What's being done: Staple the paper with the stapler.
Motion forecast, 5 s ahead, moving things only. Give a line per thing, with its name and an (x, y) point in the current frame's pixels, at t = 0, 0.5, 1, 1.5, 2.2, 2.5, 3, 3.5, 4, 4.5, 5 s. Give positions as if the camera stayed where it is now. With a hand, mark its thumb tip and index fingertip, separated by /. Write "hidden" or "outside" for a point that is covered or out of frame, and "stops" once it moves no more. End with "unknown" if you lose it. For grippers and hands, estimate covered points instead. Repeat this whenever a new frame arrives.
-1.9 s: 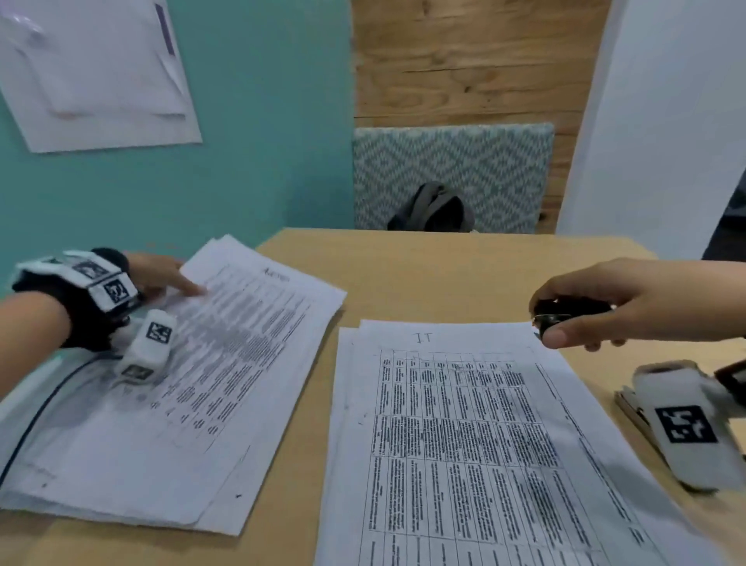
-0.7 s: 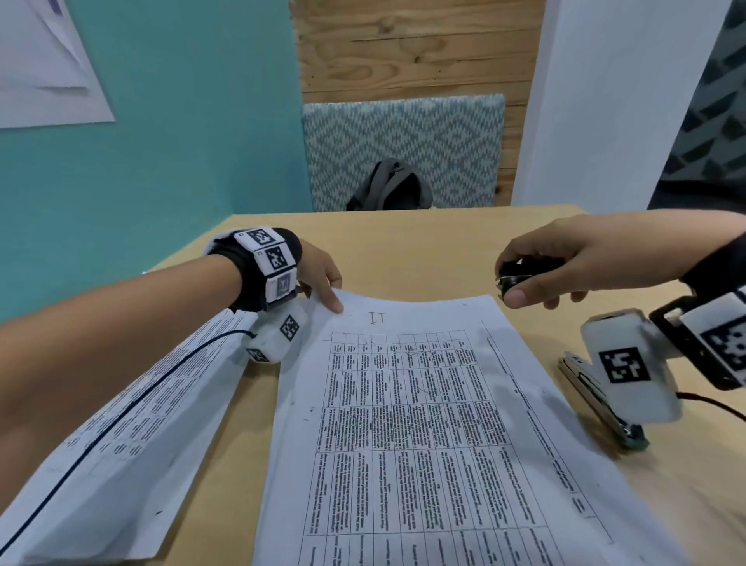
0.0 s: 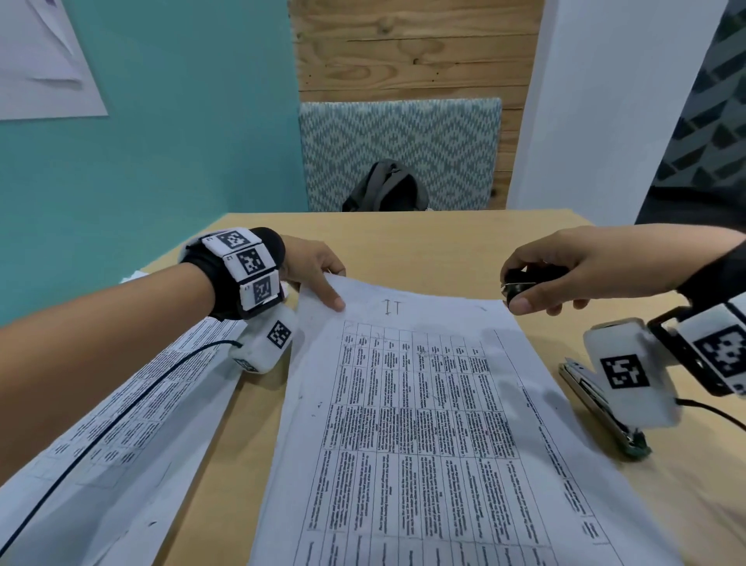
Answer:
printed paper set marked IT: (420, 426) (402, 393) (404, 293) (382, 212) (379, 218) (369, 232) (367, 187) (373, 285) (364, 306) (361, 317) (366, 326)
black and green staple remover: (532, 282) (529, 281) (515, 230) (504, 174) (566, 265) (571, 279) (589, 176) (543, 253) (494, 181) (407, 245) (405, 251)
left hand: (337, 309)/(336, 301) (359, 261)/(360, 274) (350, 163)/(352, 169) (345, 201)/(351, 203) (268, 236)/(305, 264) (290, 251)/(313, 232) (274, 78)/(337, 114) (327, 206)/(343, 183) (357, 253)/(367, 236) (367, 251)/(389, 232) (370, 254)/(394, 234)
right hand: (512, 305)/(499, 300) (512, 305)/(495, 298) (536, 228)/(486, 221) (520, 161)/(478, 148) (681, 358)/(532, 255) (649, 337)/(520, 248) (695, 192)/(541, 157) (592, 245)/(505, 263) (451, 229)/(452, 166) (389, 275)/(371, 236) (386, 277)/(374, 248)

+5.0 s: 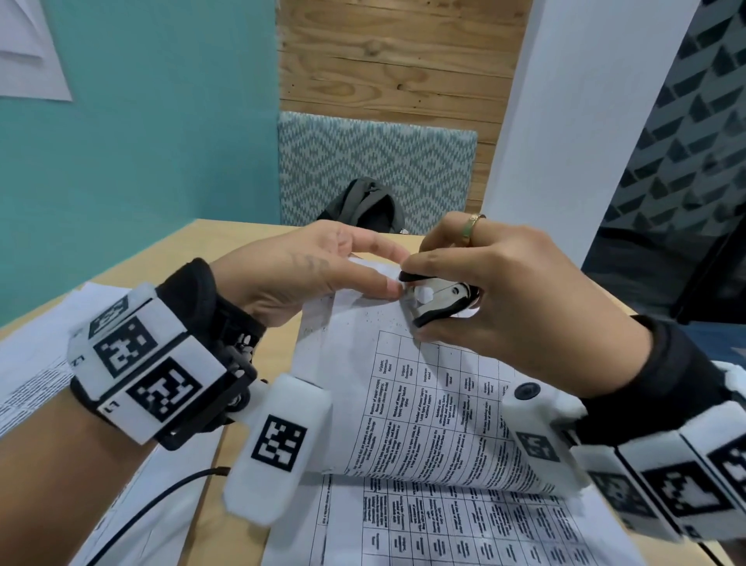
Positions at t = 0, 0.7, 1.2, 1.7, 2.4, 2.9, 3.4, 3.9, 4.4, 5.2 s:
printed paper set marked IT: (425, 397) (426, 396) (428, 386) (433, 393) (423, 383) (424, 382) (431, 386) (429, 387) (429, 387) (426, 381)
black and green staple remover: (441, 298) (444, 299) (467, 275) (474, 271) (472, 314) (468, 289) (453, 290) (454, 293) (458, 298) (472, 282)
left hand: (401, 297)/(418, 273) (403, 298)/(425, 277) (417, 321)/(432, 279) (421, 300)/(432, 278) (391, 291)/(390, 274) (405, 296)/(416, 274) (420, 313)/(430, 285) (415, 311)/(436, 272) (415, 315)/(439, 277) (429, 309)/(433, 280)
right hand: (420, 325)/(404, 290) (416, 334)/(420, 300) (414, 326)/(413, 277) (428, 322)/(421, 270) (436, 361)/(435, 319) (444, 334)/(426, 269) (434, 317)/(418, 274) (433, 313)/(415, 271) (435, 312)/(433, 287) (426, 316)/(424, 277)

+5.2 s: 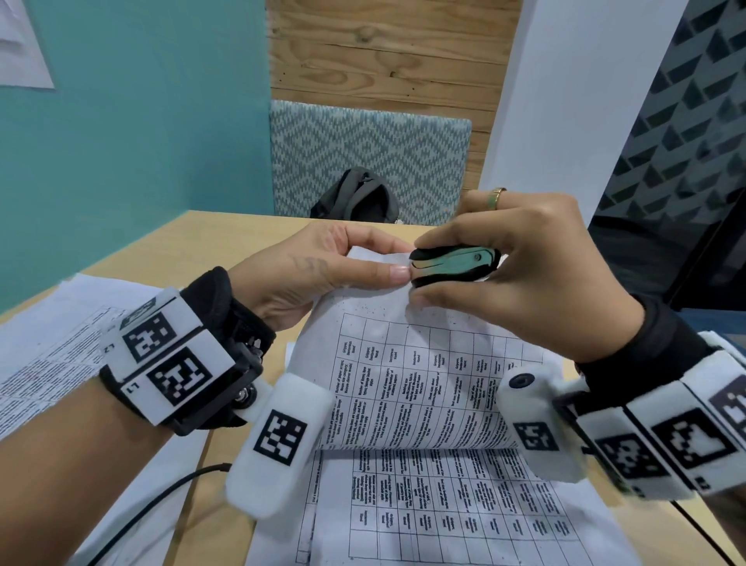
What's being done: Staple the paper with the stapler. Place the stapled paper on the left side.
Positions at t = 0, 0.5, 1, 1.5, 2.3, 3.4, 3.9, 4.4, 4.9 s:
printed paper set marked IT: (410, 362) (418, 361) (411, 371) (398, 366) (403, 324) hidden (81, 404) (72, 407) (143, 448)
black and green staple remover: (455, 264) (460, 258) (446, 275) (450, 326) (534, 277) (514, 300) (476, 333) (470, 342) (516, 301)
left hand: (414, 292)/(417, 264) (430, 271)/(442, 251) (422, 275)/(421, 268) (397, 272)/(395, 266) (342, 237)/(362, 202) unknown
right hand: (409, 298)/(408, 260) (412, 290)/(413, 250) (416, 303)/(423, 281) (414, 366)/(419, 333) (563, 323)/(491, 286) (485, 306)/(474, 289) (454, 346)/(445, 329) (443, 357)/(434, 340) (496, 313)/(486, 294)

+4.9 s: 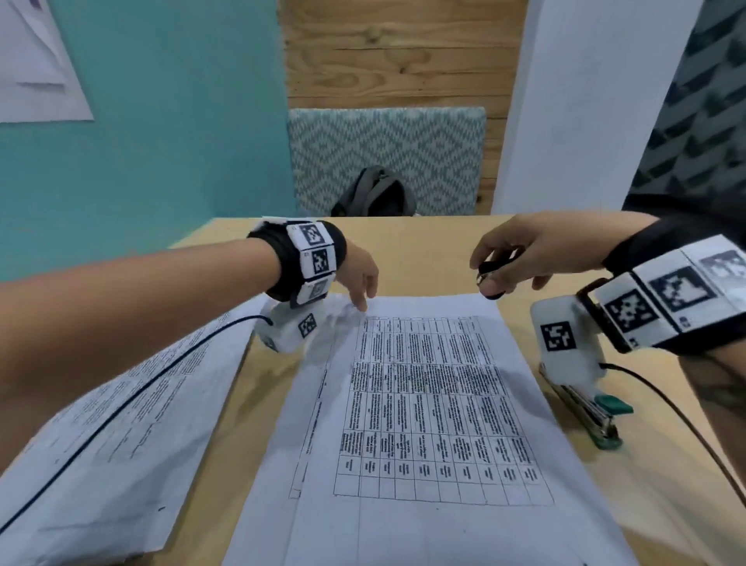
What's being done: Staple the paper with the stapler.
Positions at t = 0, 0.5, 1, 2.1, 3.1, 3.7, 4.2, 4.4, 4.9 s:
printed paper set without heading: (420, 403) (429, 393) (413, 280) (337, 8) (281, 131) (323, 230) (277, 222) (280, 214) (290, 229)
black and green staple remover: (495, 274) (503, 272) (522, 241) (518, 135) (503, 208) (513, 192) (395, 206) (392, 201) (395, 212)
left hand: (367, 308)/(368, 291) (376, 314)/(371, 305) (380, 162)/(360, 166) (320, 150)/(322, 146) (280, 167)/(313, 172) (366, 230)/(353, 232) (362, 223)/(357, 224) (364, 210)/(366, 216) (371, 209)/(368, 226)
right hand: (474, 286)/(469, 271) (481, 282)/(479, 271) (499, 231)/(486, 229) (535, 140)/(505, 97) (515, 214)/(469, 192) (512, 167)/(483, 177) (365, 239)/(363, 192) (355, 239)/(369, 188) (376, 244)/(371, 193)

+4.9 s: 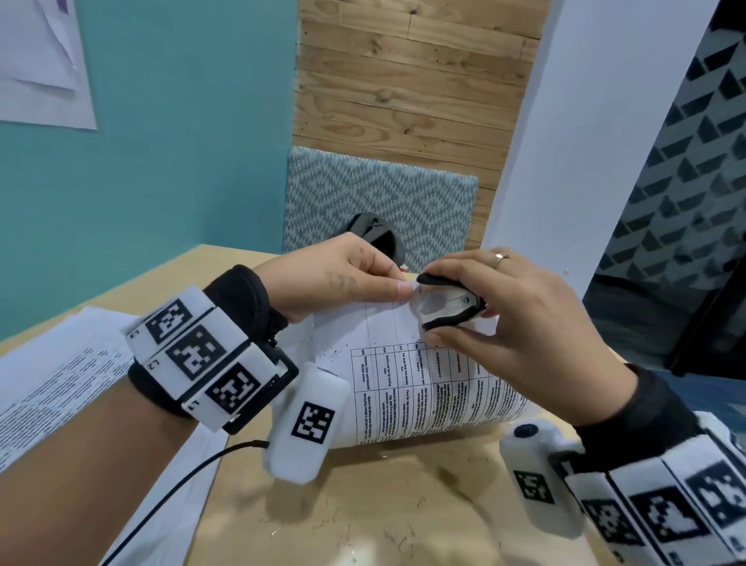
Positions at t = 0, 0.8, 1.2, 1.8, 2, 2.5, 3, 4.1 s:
printed paper set without heading: (414, 373) (411, 392) (412, 397) (415, 395) (422, 386) (430, 384) (430, 372) (431, 393)
black and green staple remover: (449, 303) (446, 325) (445, 332) (460, 320) (473, 308) (479, 302) (486, 302) (474, 331)
left hand: (416, 291)/(410, 310) (422, 312)/(422, 329) (414, 312)/(417, 333) (428, 340)/(431, 333) (429, 321)/(439, 323) (447, 314)/(436, 319) (428, 313)/(415, 322) (431, 322)/(443, 332)
right hand: (425, 336)/(421, 276) (435, 357)/(412, 304) (434, 367)/(409, 314) (429, 353)/(426, 307) (441, 344)/(435, 296) (445, 336)/(441, 293) (456, 331)/(456, 296) (460, 367)/(434, 312)

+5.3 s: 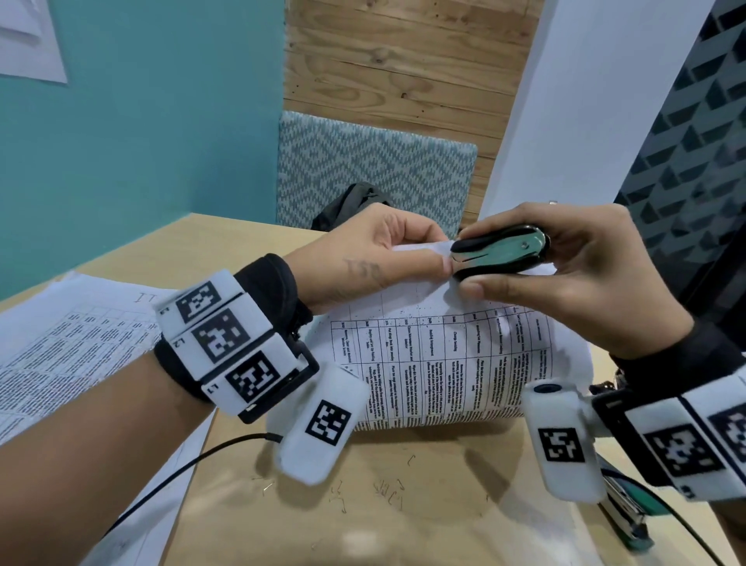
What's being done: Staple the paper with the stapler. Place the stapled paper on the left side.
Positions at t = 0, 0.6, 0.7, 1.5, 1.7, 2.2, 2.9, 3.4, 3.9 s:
printed paper set without heading: (431, 338) (410, 331) (405, 325) (432, 317) (448, 308) (467, 245) (49, 381) (82, 456) (82, 456)
black and green staple remover: (499, 253) (503, 280) (476, 327) (532, 295) (505, 302) (540, 245) (457, 265) (377, 321) (364, 324)
left hand: (457, 268)/(451, 276) (415, 252)/(400, 265) (413, 251)/(395, 266) (413, 244)/(429, 231) (425, 241)/(457, 223) (354, 260)/(360, 258) (18, 329)/outside (216, 422)/(192, 360) (201, 455)/(177, 368)
right hand: (466, 290)/(458, 240) (472, 326)/(466, 282) (454, 381)/(444, 329) (574, 357)/(507, 303) (538, 362)/(486, 307) (594, 292)/(525, 231) (486, 259)/(460, 265) (372, 323)/(393, 329) (359, 317)/(379, 302)

